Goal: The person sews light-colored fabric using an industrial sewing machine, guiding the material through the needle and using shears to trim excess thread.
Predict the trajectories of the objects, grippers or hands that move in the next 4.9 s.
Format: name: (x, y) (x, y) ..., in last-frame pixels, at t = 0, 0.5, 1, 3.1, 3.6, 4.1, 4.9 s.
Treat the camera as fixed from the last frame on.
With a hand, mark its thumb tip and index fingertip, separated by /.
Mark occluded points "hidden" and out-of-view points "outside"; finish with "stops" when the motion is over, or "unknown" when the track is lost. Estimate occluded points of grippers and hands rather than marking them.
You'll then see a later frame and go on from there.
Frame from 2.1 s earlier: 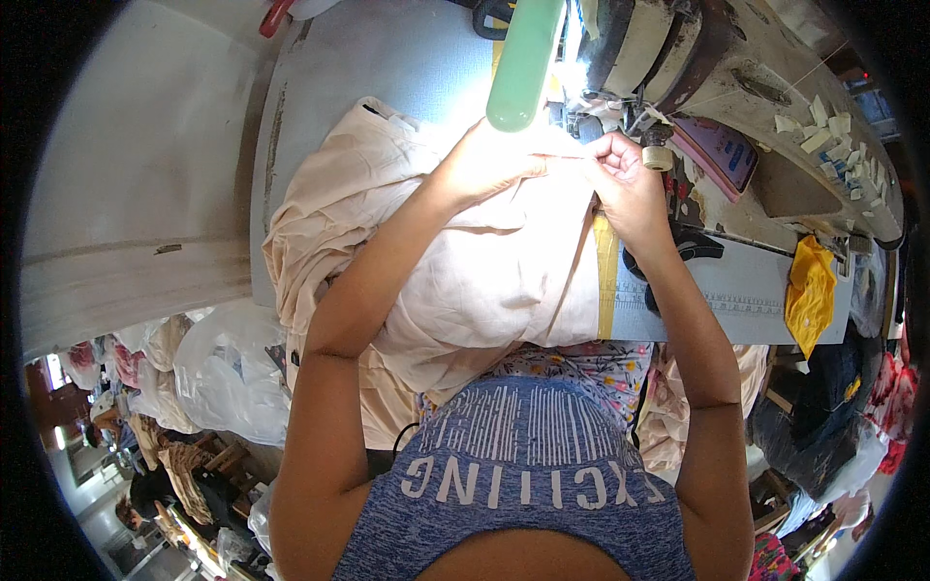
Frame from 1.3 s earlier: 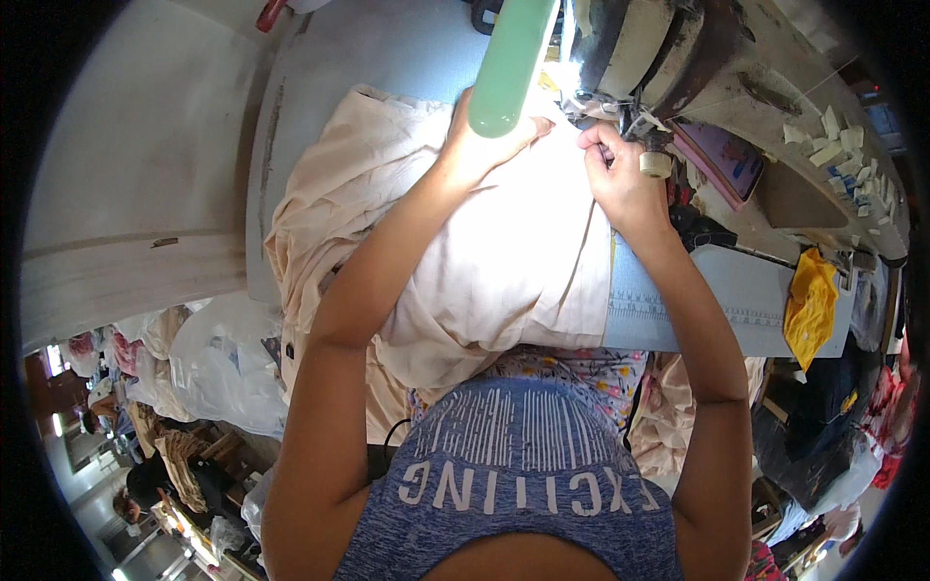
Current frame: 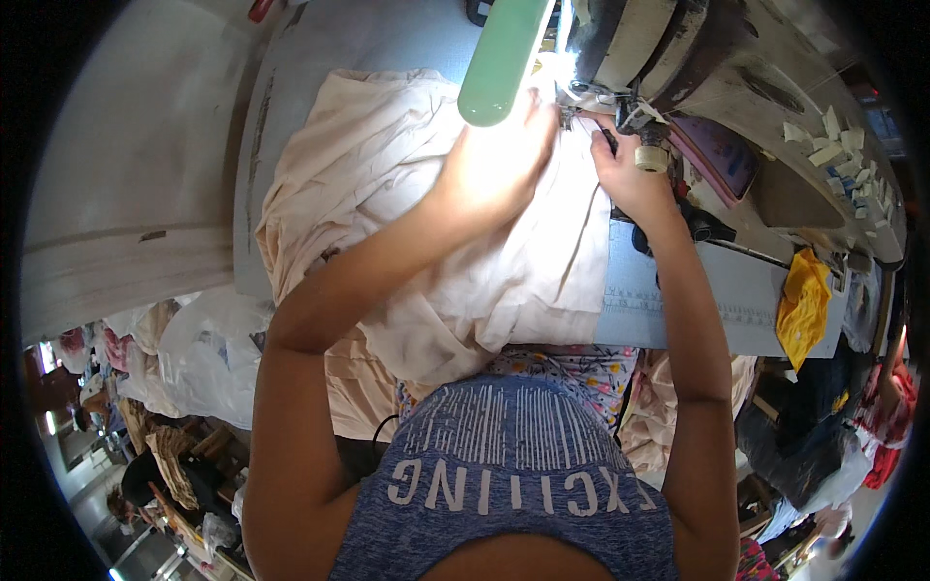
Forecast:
left hand: (543, 144)/(543, 121) (525, 173)/(528, 152) (526, 184)/(559, 161) (527, 175)/(560, 153) (526, 176)/(557, 153) (522, 177)/(555, 156) (558, 171)/(573, 172)
right hand: (598, 138)/(593, 118) (601, 155)/(591, 146) (595, 167)/(584, 149) unknown

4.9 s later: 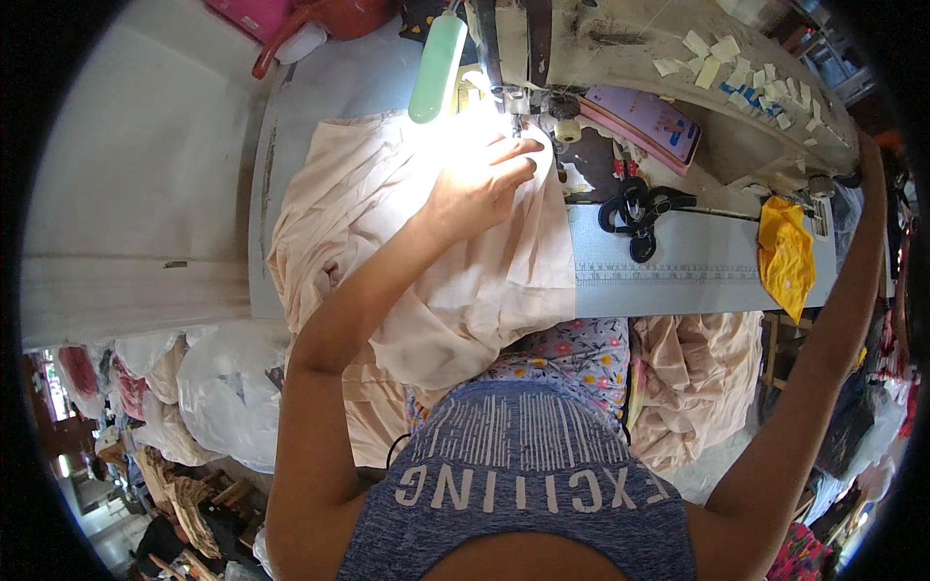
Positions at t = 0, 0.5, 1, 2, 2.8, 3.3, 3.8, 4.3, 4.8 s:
red and black scissors: (622, 177) (622, 177) (622, 177) (622, 177) (622, 177) (622, 177) (616, 178) (581, 198) (559, 218)
left hand: (514, 173)/(526, 172) (520, 238)/(531, 237) (498, 328)/(509, 333) (527, 257)/(553, 245) (502, 382)/(509, 376) (462, 375)/(465, 367) (449, 307)/(447, 303) (493, 193)/(487, 188) (514, 195)/(507, 183)
right hand: (859, 126)/(855, 119) (838, 205)/(834, 198) (585, 135)/(596, 96) (537, 299)/(537, 288) (581, 133)/(594, 93) (597, 154)/(617, 133) (618, 191)/(634, 173) (585, 192)/(575, 202) (564, 190)/(550, 232)

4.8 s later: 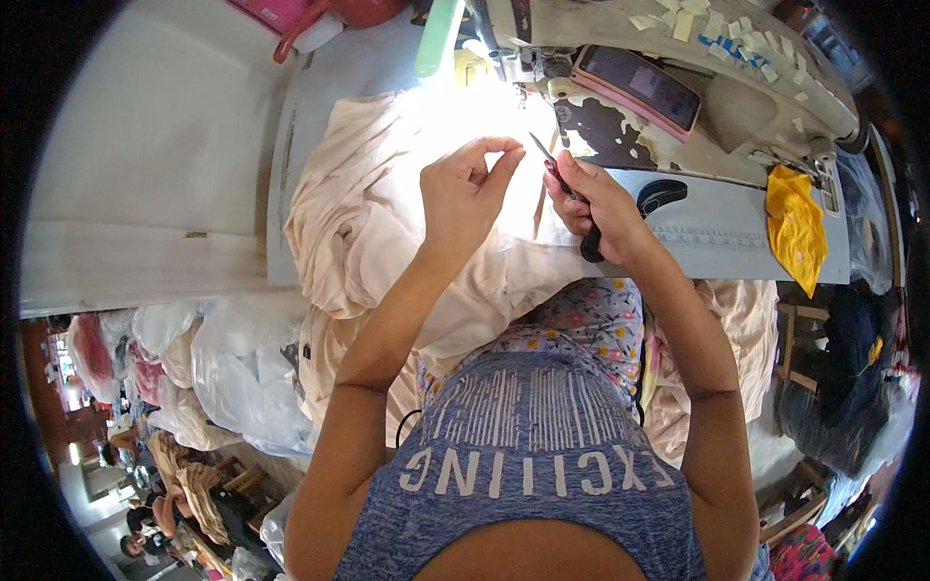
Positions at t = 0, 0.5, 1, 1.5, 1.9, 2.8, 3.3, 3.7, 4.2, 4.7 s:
red and black scissors: (561, 174) (598, 165) (622, 159) (639, 155) stops
left hand: (518, 154)/(510, 144) (512, 116)/(511, 112) (509, 113)/(509, 108) (511, 108)/(509, 103) (515, 109)/(509, 101) (508, 105)/(506, 101) (509, 108)/(506, 99) (509, 107)/(508, 100) (510, 110)/(507, 102) (519, 110)/(511, 104)
right hand: (565, 148)/(554, 190) (603, 108)/(621, 83) (580, 96)/(597, 64) (586, 99)/(597, 75) (553, 122)/(556, 110) (539, 112)/(540, 108) (540, 111)/(540, 108) (540, 111)/(541, 107) (537, 108)/(538, 103) (524, 110)/(533, 102)

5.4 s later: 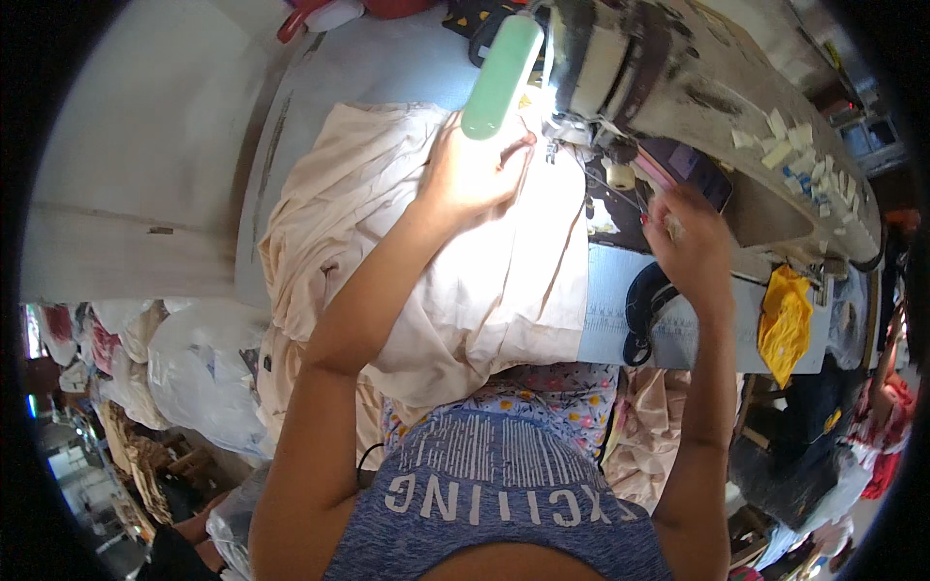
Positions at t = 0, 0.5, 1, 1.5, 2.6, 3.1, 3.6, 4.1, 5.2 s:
left hand: (527, 153)/(526, 141) (542, 210)/(545, 197) (538, 216)/(544, 198) (542, 217)/(542, 199) (545, 210)/(547, 192) (436, 284)/(432, 218) (381, 195)/(398, 153) (525, 216)/(543, 194) (527, 218)/(543, 200)
right hand: (661, 224)/(664, 212) (793, 285)/(810, 272) (790, 283)/(789, 271) (791, 288)/(809, 272) (637, 165)/(654, 127) (614, 243)/(627, 212) (549, 328)/(554, 314) (624, 172)/(644, 128) (603, 228)/(608, 205)

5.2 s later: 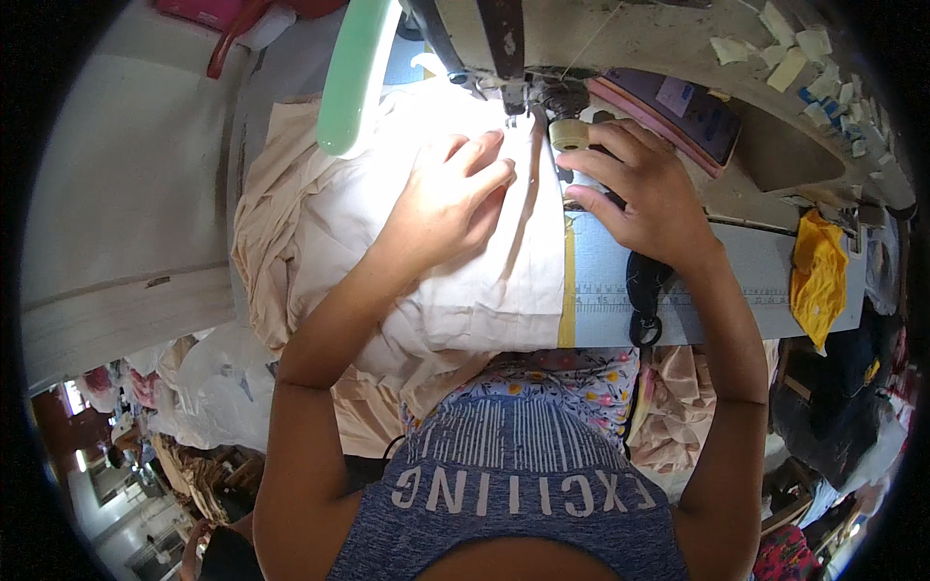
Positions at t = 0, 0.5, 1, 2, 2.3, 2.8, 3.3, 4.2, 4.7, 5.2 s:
cream fabric garment: (414, 254) (409, 243) (411, 232) (402, 245) stops
left hand: (492, 196)/(505, 172) (496, 194)/(507, 177) (518, 192)/(525, 174) outside outside outside (324, 385)/(341, 359) (308, 297)/(310, 293) (321, 289)/(320, 286) (317, 289)/(317, 285)
right hand: (575, 192)/(577, 164) (892, 232)/(894, 222) (884, 234)/(882, 228) (583, 118)/(584, 107) (678, 76)/(685, 59) (657, 88)/(659, 58) (595, 118)/(607, 76) (591, 135)/(593, 85) (595, 131)/(600, 82) (580, 141)/(592, 91)

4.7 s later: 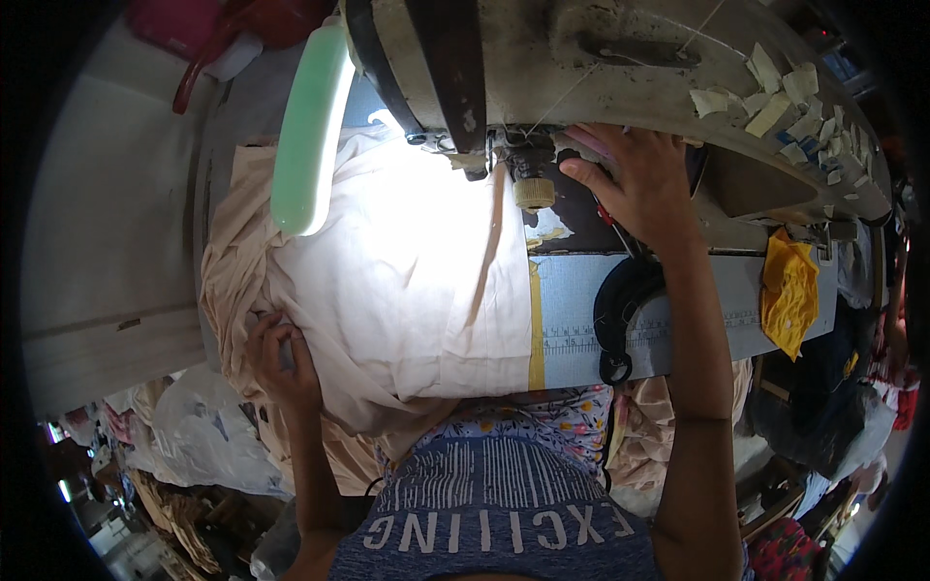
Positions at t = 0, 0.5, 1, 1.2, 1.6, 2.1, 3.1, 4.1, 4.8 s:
left hand: (292, 332)/(291, 329) (288, 333)/(288, 328) (285, 331)/(286, 327) (283, 333)/(285, 329) (283, 332)/(283, 329) (284, 330)/(285, 329) (283, 331)/(284, 330) (284, 331)/(284, 328) (244, 351)/(228, 341)
right hand: (564, 171)/(570, 119) (549, 182)/(562, 129) (709, 151)/(702, 142) (697, 151)/(683, 134) (684, 163)/(663, 141) (686, 157)/(667, 139) (685, 164)/(659, 137) (698, 150)/(682, 129) (622, 281)/(618, 267)

